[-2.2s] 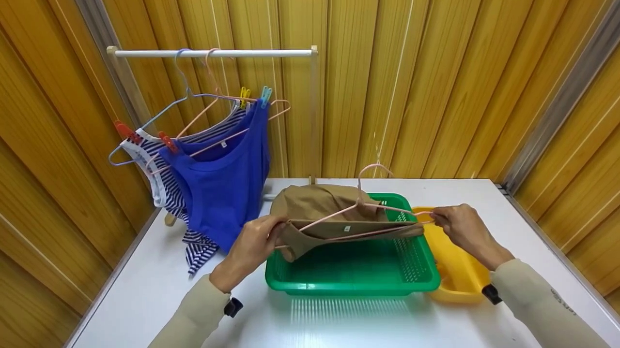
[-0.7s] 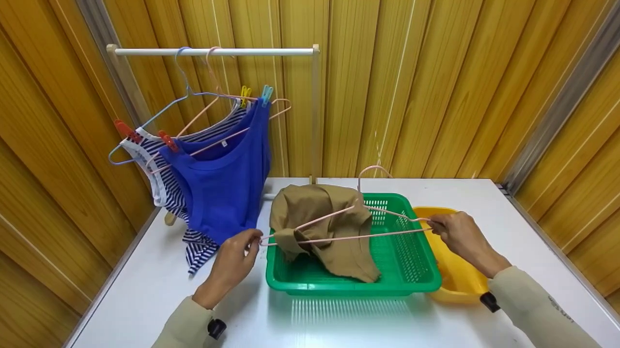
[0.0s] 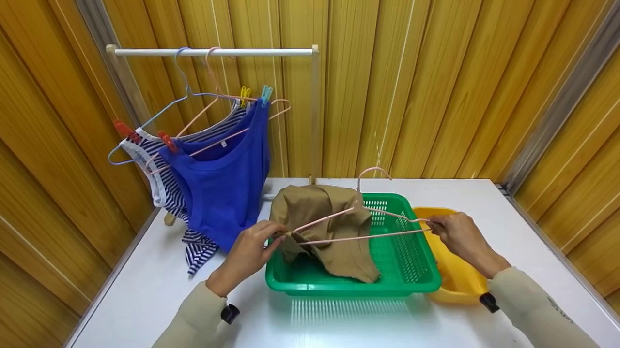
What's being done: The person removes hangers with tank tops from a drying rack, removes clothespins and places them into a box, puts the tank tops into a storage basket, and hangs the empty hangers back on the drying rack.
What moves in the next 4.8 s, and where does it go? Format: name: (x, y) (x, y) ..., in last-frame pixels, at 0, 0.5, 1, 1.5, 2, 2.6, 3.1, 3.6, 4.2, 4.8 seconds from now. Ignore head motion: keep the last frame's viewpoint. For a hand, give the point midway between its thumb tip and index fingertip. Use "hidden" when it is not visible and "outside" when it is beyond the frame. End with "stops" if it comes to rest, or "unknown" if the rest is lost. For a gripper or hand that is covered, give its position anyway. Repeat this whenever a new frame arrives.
pink hanger: (355, 221) (354, 221) (356, 221) (353, 221) (346, 220) (348, 224) (345, 220) (327, 211) (296, 191) (266, 171)
left hand: (292, 239) (278, 236) (264, 245) (267, 248) (269, 242) (288, 236) (286, 237) (267, 232) (239, 223) (213, 215)
right hand: (434, 227) (435, 227) (438, 227) (435, 228) (428, 230) (427, 231) (422, 232) (418, 238) stops

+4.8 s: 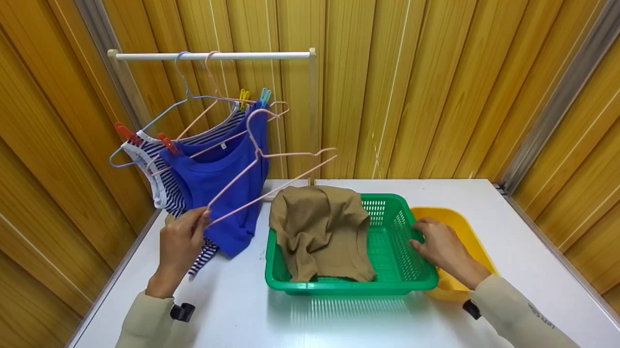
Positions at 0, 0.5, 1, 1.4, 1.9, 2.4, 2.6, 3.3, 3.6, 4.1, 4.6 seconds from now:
pink hanger: (264, 172) (246, 168) (235, 167) (237, 158) (244, 138) (253, 120) (252, 117) (258, 107) (262, 113) stops
left hand: (213, 216) (199, 215) (191, 215) (194, 205) (204, 184) (216, 168) (217, 164) (229, 148) (232, 151) (230, 150) (268, 177)

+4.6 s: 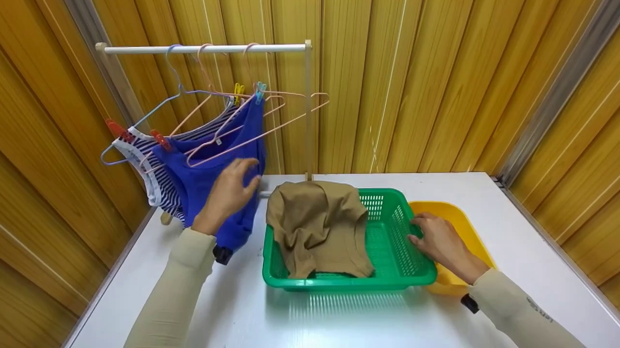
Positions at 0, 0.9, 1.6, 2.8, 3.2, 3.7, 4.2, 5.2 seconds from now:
left hand: (264, 173) (275, 212) (280, 190) (304, 234) (286, 206) (282, 208) (273, 202) (327, 206)

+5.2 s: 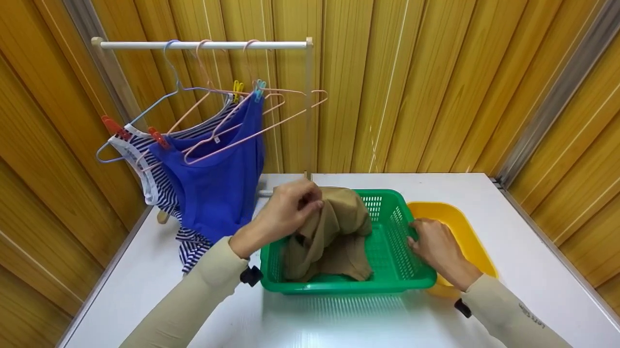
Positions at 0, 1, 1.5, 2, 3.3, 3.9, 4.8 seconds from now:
brown tank top: (327, 233) (329, 249) stops
left hand: (327, 207) (299, 214) (258, 193) (181, 169) (152, 166) (173, 158) (168, 155)

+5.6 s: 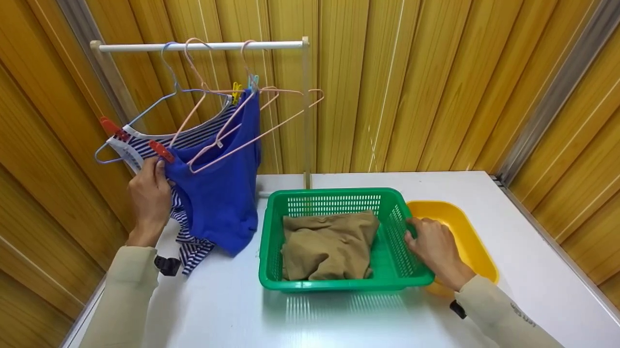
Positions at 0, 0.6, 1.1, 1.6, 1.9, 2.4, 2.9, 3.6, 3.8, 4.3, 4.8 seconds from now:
blue tank top: (216, 188) (218, 198) (220, 206) (222, 213) (222, 215) (224, 219) (226, 221) (226, 223) stops
pink hanger: (209, 115) (211, 132) (213, 146) (216, 163) (218, 167) (218, 175) (221, 186) (224, 197) (223, 199) (220, 205) (220, 208)
red clothespin: (162, 151) (163, 167) (163, 184) (163, 199) (163, 204) (163, 212) (163, 221) (160, 232) (158, 235) (154, 242) (152, 247)
light blue clothespin: (254, 84) (255, 101) (259, 117) (262, 131) (262, 136) (263, 146) (272, 159) (276, 167) (277, 170) (274, 176) (274, 179)
left hand: (167, 165) (168, 180) (167, 196) (168, 211) (168, 217) (167, 224) (168, 233) (166, 242) (164, 246) (159, 252) (158, 258)

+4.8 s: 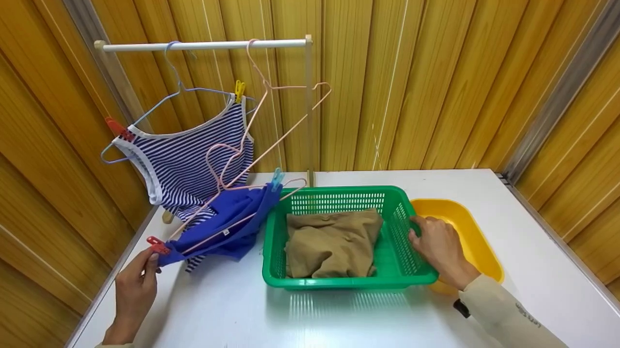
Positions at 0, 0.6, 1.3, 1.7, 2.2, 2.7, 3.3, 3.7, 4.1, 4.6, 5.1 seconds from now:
blue tank top: (228, 225) (228, 226) (230, 224) (232, 224) (249, 207) (272, 182) (310, 167) (327, 189) (331, 209) (328, 218) (326, 219)
pink hanger: (224, 207) (225, 209) (236, 188) (242, 170) (259, 141) (291, 113) (320, 98) (339, 132) (346, 172) (343, 194) (344, 204)
red clothespin: (158, 246) (159, 249) (170, 226) (175, 209) (191, 182) (218, 150) (241, 136) (259, 158) (273, 187) (276, 205) (280, 214)
light blue clothespin: (277, 178) (278, 181) (290, 158) (298, 136) (320, 105) (356, 84) (396, 65) (413, 110) (410, 158) (400, 184) (399, 196)
left hand: (163, 256) (164, 258) (174, 235) (180, 218) (196, 194) (222, 159) (245, 147) (264, 169) (277, 195) (280, 214) (282, 223)

